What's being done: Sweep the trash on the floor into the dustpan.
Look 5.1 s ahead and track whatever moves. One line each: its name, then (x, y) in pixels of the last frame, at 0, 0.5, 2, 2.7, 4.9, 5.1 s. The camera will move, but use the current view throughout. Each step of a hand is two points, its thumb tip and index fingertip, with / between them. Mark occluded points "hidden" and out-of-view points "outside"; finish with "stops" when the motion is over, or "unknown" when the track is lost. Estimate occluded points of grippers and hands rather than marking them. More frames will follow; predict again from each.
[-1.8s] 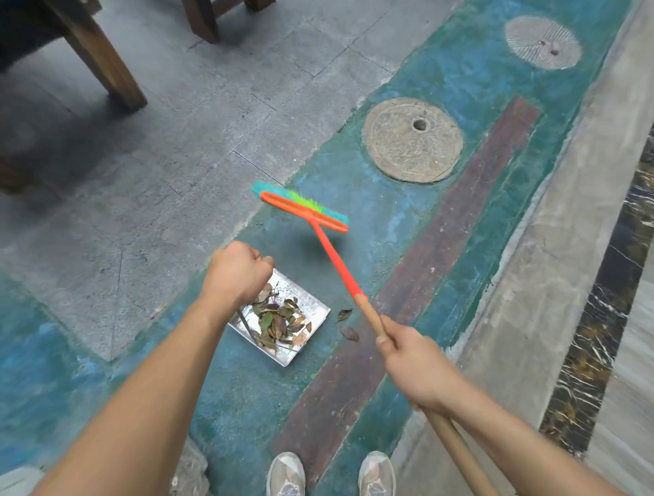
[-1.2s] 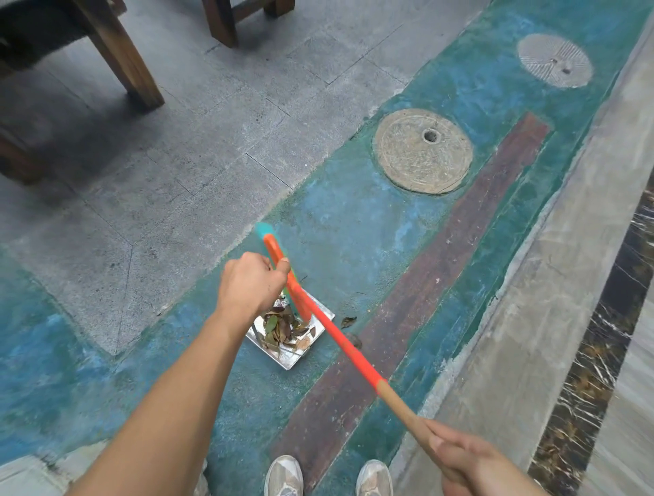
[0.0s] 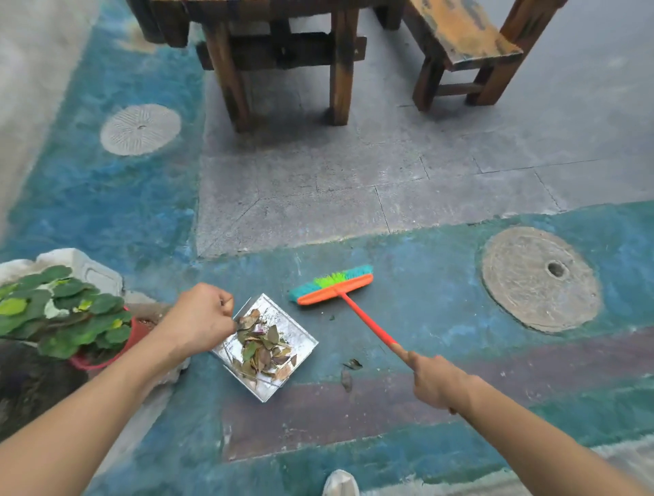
orange broom with wooden handle: (370, 323) (415, 383) (431, 392) (473, 472) outside outside
long-handled metal dustpan: (266, 348) outside outside outside outside outside
pile of dry leaves: (262, 350) outside outside outside outside outside
left hand: (220, 325)/(209, 319) (228, 466)/(213, 481) (359, 457)/(357, 470) (369, 474)/(368, 482) outside outside
right hand: (425, 376)/(403, 347) (489, 443)/(481, 451) (485, 420)/(474, 415) outside outside outside

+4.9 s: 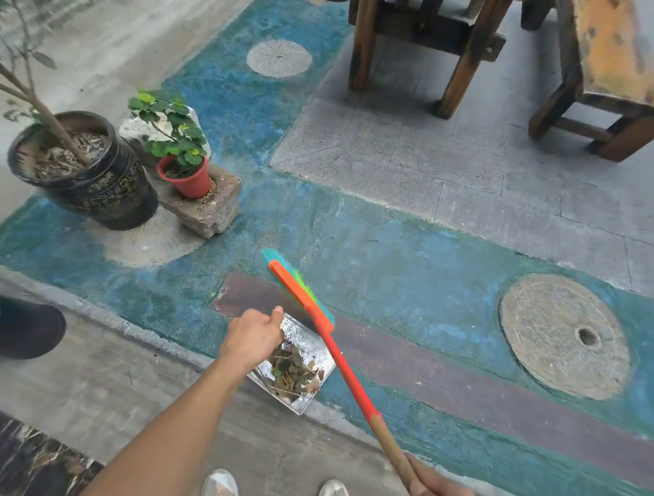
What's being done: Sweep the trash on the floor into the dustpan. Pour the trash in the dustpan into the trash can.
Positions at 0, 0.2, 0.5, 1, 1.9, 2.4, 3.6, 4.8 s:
orange broom with wooden handle: (350, 378) (359, 333) (310, 254) hidden outside outside outside outside
long-handled metal dustpan: (293, 365) (278, 360) (193, 343) hidden outside outside outside outside
pile of dry leaves: (292, 370) (277, 366) (190, 350) outside outside outside outside outside
left hand: (279, 305)/(262, 345) (257, 290)/(234, 333) (141, 221)/(97, 280) unknown
right hand: outside (423, 400)/(389, 378) (384, 297)/(382, 291) unknown

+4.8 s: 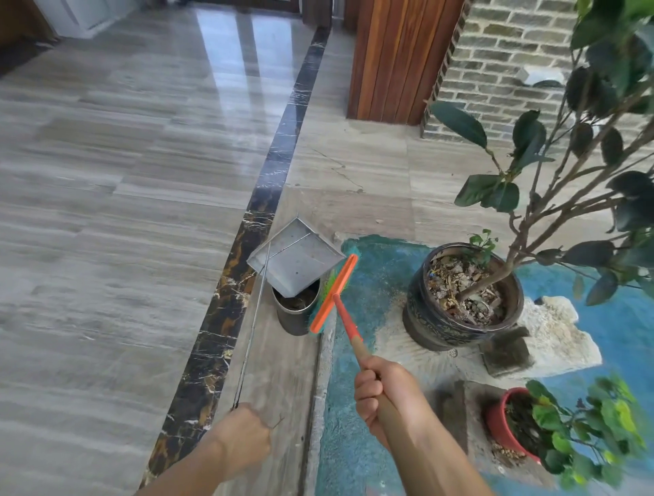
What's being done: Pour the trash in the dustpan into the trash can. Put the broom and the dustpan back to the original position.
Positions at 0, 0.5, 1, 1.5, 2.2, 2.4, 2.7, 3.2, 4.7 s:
orange broom with wooden handle: (347, 322) (346, 328) (357, 335) (360, 301) hidden hidden hidden hidden hidden
long-handled metal dustpan: (295, 258) (295, 253) (297, 261) (284, 242) hidden hidden hidden hidden hidden
left hand: (245, 431)/(246, 434) (237, 400)/(237, 404) (261, 412)/(252, 402) (225, 340)/(233, 341) unknown
right hand: (359, 362)/(351, 340) (358, 369)/(352, 355) (367, 389)/(356, 378) (378, 359)/(367, 321) unknown

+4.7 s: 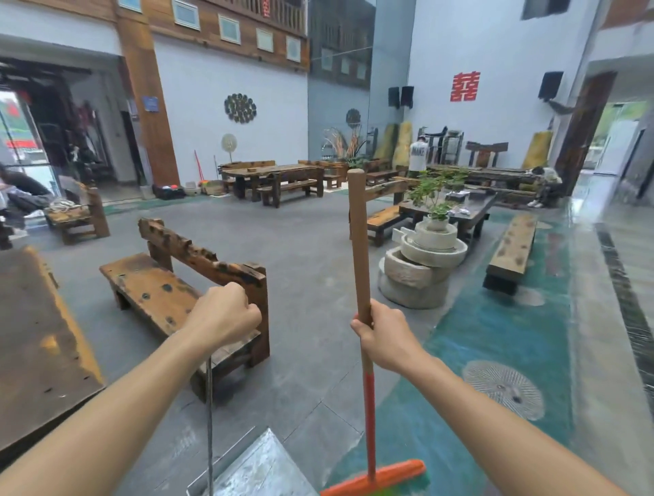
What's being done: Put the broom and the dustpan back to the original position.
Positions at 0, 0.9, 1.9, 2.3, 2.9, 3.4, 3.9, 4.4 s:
orange broom with wooden handle: (369, 389) (344, 256) (335, 210) (313, 202) (289, 202) (264, 206) (235, 230) (228, 243)
long-handled metal dustpan: (255, 470) (296, 277) (312, 217) (293, 207) (276, 207) (254, 210) (225, 238) (219, 255)
left hand: (249, 307)/(236, 326) (287, 209)/(281, 213) (292, 177)/(289, 182) (280, 173)/(278, 177) (261, 185)/(258, 189) (243, 203)/(240, 202) (222, 235)/(219, 240) (214, 254)/(214, 256)
right hand: (356, 319)/(360, 325) (340, 226)/(341, 228) (324, 195)/(326, 195) (306, 190)/(307, 190) (281, 194)/(282, 194) (258, 203)/(259, 202) (232, 230)/(232, 228) (220, 244)/(221, 244)

